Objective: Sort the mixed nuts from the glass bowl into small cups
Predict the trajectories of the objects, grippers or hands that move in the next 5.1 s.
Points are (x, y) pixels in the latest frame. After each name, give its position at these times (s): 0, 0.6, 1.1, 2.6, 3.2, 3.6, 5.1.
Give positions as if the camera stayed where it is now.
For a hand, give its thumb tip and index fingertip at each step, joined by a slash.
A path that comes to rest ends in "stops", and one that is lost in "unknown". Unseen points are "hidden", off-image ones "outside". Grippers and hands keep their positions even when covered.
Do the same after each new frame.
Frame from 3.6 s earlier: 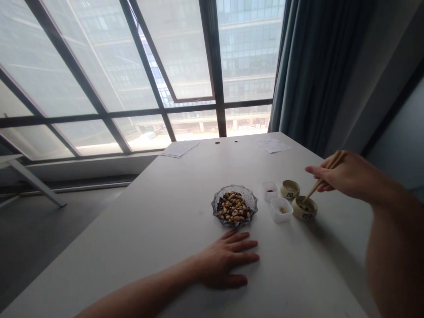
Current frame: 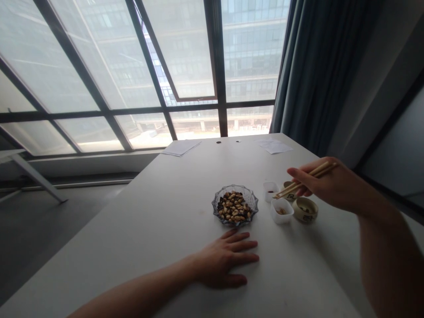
pair of wooden chopsticks: (305, 180) (269, 188) (262, 192) (258, 193) (294, 170) (285, 174) (302, 176)
right hand: (284, 175)/(293, 187) (253, 183)/(266, 195) (248, 189)/(261, 201) (245, 185)/(260, 199) (281, 160)/(287, 174) (270, 168)/(276, 180) (284, 170)/(290, 181)

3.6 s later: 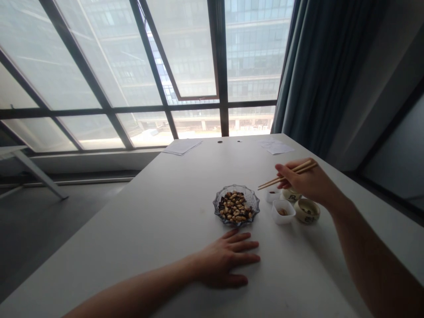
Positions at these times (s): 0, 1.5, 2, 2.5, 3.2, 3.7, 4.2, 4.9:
pair of wooden chopsticks: (288, 175) (305, 177) (318, 184) (316, 170) (259, 189) (309, 168) (309, 180) (260, 191)
right hand: (272, 168)/(278, 180) (287, 170)/(293, 182) (300, 176)/(305, 184) (296, 165)/(301, 176) (247, 187)/(254, 196) (290, 161)/(296, 172) (286, 175)/(292, 184) (246, 187)/(252, 196)

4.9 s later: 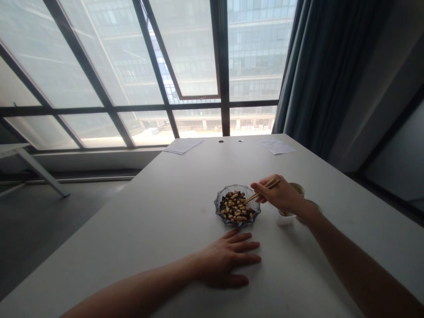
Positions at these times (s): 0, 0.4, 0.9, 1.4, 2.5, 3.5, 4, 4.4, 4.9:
pair of wooden chopsticks: (262, 191) (261, 190) (261, 191) (266, 187) (327, 173) (269, 186) (302, 169) (269, 188) (264, 192)
right hand: (248, 187)/(254, 196) (247, 185)/(254, 195) (246, 187)/(254, 195) (252, 180)/(263, 192) (306, 166)/(311, 173) (257, 183)/(268, 195) (287, 164)/(295, 175) (258, 188)/(262, 195) (252, 187)/(269, 198)

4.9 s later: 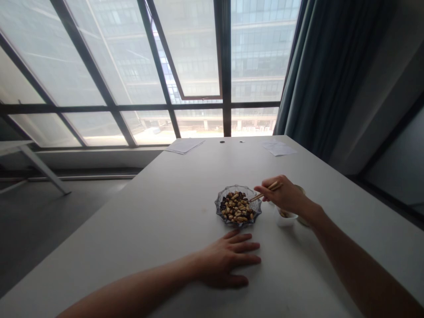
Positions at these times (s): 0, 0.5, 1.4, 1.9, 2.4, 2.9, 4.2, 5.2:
pair of wooden chopsticks: (265, 193) (300, 173) (264, 191) (318, 182) (282, 182) (262, 192) (267, 189) (303, 172)
right hand: (253, 188)/(270, 199) (286, 169)/(299, 182) (251, 187)/(264, 197) (297, 177)/(303, 186) (270, 176)/(276, 188) (250, 185)/(262, 197) (256, 184)/(262, 194) (287, 165)/(297, 180)

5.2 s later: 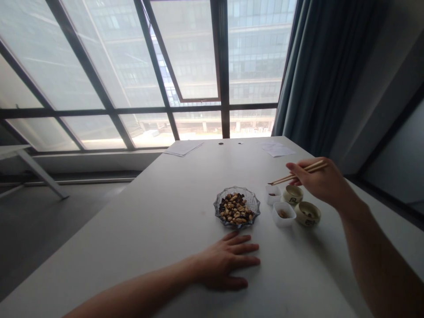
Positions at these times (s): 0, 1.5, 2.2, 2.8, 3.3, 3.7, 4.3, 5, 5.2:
pair of wooden chopsticks: (299, 173) (316, 181) (264, 192) (260, 195) (309, 181) (307, 182) (260, 192) (308, 171) (298, 173)
right hand: (284, 166)/(295, 181) (296, 176)/(303, 185) (252, 187)/(261, 195) (249, 189)/(260, 199) (291, 172)/(295, 182) (287, 174)/(293, 184) (248, 189)/(258, 198) (292, 159)/(295, 171) (284, 164)/(290, 176)

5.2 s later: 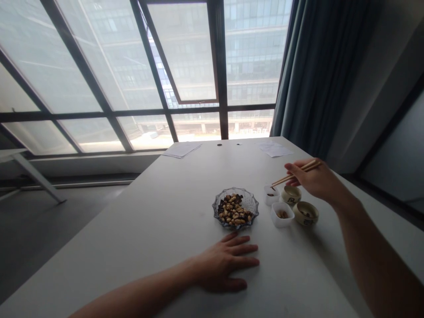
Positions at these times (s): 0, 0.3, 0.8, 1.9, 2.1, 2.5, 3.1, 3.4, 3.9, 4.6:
pair of wooden chopsticks: (296, 173) (282, 180) (258, 195) (262, 192) (258, 195) (259, 194) (289, 176) (269, 184) (257, 192) hidden
right hand: (282, 165)/(288, 176) (268, 174)/(275, 185) (246, 190)/(252, 200) (251, 185)/(258, 197) (247, 190)/(259, 201) (249, 187)/(259, 199) (275, 172)/(283, 182) (259, 182)/(264, 190) (246, 192)/(256, 200) unknown

